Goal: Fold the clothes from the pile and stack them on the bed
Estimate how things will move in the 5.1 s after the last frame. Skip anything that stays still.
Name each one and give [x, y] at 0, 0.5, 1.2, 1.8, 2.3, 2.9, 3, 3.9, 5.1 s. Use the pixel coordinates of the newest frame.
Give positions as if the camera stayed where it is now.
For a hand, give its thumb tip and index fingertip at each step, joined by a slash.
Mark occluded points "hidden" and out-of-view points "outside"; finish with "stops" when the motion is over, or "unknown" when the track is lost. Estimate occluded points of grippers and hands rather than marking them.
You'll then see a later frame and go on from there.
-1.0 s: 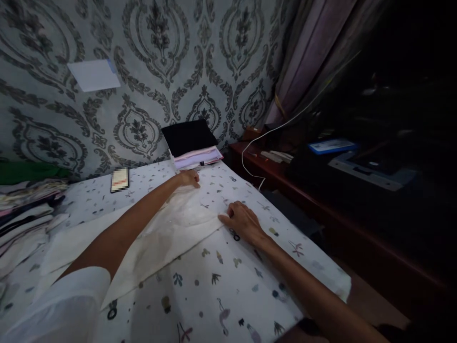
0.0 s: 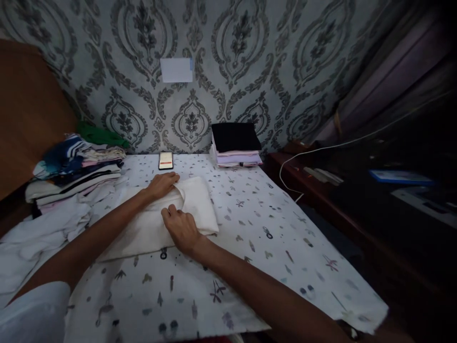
left hand: [172, 184]/[177, 183] [175, 190]/[175, 193] [177, 185]/[182, 183] [201, 187]/[203, 179] [207, 176]/[204, 168] [192, 211]/[190, 192] [193, 216]/[191, 194] [194, 220]/[190, 195] [202, 179]/[201, 174]
right hand: [170, 217]/[166, 217] [173, 230]/[169, 232] [164, 210]/[174, 195] [164, 211]/[174, 196] [165, 212]/[173, 199] [205, 229]/[196, 222] [216, 238]/[209, 231] [219, 243]/[219, 237] [163, 204]/[172, 192]

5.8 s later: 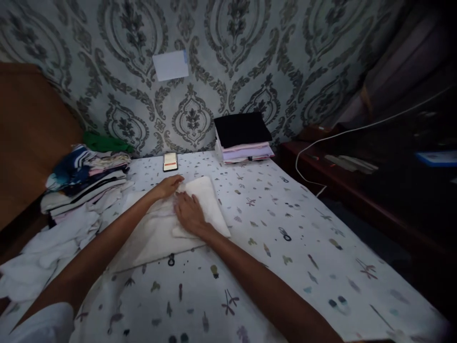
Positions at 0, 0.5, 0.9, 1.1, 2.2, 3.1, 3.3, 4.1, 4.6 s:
cream garment: [166, 225] [168, 224] [172, 222] [174, 219] [162, 223] [162, 224] [164, 221] [166, 226] [166, 225]
left hand: [180, 184]/[185, 182] [174, 191]/[177, 188] [193, 203]/[183, 188] [196, 205]/[184, 190] [134, 190]/[145, 204] [142, 213]/[142, 203] [147, 194]/[145, 196] [186, 183]/[177, 189] [183, 185]/[183, 186]
right hand: [175, 202]/[176, 194] [193, 197]/[186, 188] [210, 208]/[218, 196] [207, 209]/[206, 206] [142, 224]/[144, 215] [135, 269]/[129, 262] [137, 258]/[135, 245] [127, 279]/[132, 245] [126, 280]/[132, 246]

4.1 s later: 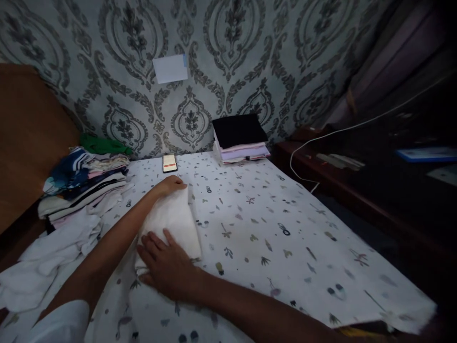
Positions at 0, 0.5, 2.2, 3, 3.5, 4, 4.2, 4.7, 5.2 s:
cream garment: [170, 227] [171, 226] [170, 225] [165, 222] [166, 220] [166, 228] [166, 230] [168, 231] [187, 217]
left hand: [188, 183]/[179, 189] [185, 185]/[185, 186] [177, 233]/[180, 233] [173, 269]/[174, 229] [164, 256]/[177, 232] [178, 219]/[187, 209] [190, 210]/[197, 200] [177, 193]/[176, 189] unknown
right hand: [135, 280]/[137, 247] [134, 281]/[138, 248] [166, 204]/[164, 194] [179, 266]/[168, 235] [185, 252]/[169, 244] [161, 278]/[156, 248] [162, 282]/[155, 251] [192, 242]/[195, 233] [218, 202]/[221, 201]

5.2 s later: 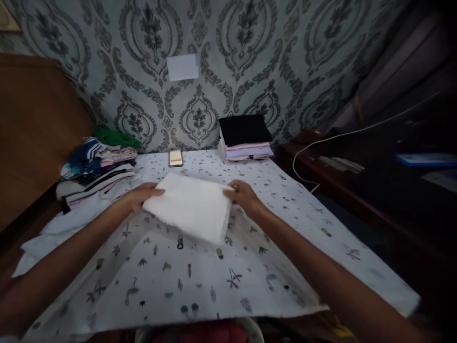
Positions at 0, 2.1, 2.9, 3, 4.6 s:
cream garment: [191, 206] [240, 185] [249, 125] stops
right hand: [221, 194]/[224, 194] [265, 179]/[262, 179] [267, 128]/[269, 129] [268, 128]/[270, 129] [244, 177]/[240, 177]

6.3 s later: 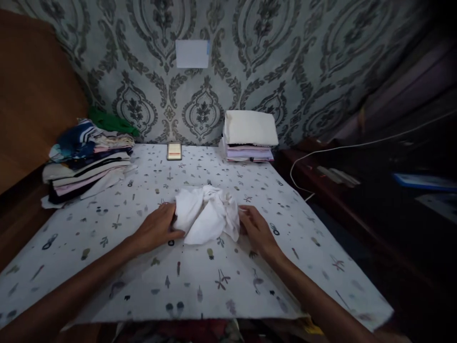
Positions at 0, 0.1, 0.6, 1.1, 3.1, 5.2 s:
white T-shirt: [207, 214] [210, 215] [215, 203] [223, 202] [197, 227] hidden
left hand: [183, 229]/[181, 218] [186, 220]/[183, 217] [209, 184]/[208, 180] [204, 218]/[207, 223] [139, 184]/[134, 183] unknown
right hand: [239, 209]/[236, 210] [237, 210]/[238, 199] [228, 170]/[233, 175] [245, 184]/[244, 181] [234, 202]/[235, 199] unknown

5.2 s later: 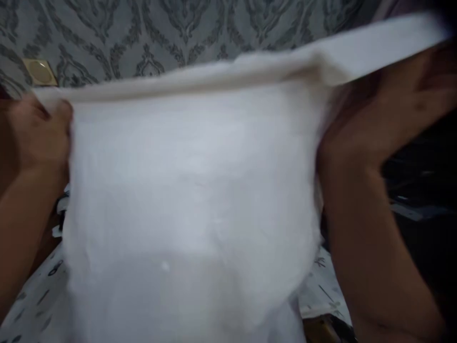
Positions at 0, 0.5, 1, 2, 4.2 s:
white T-shirt: hidden [184, 235] [179, 226] [177, 228] [175, 239]

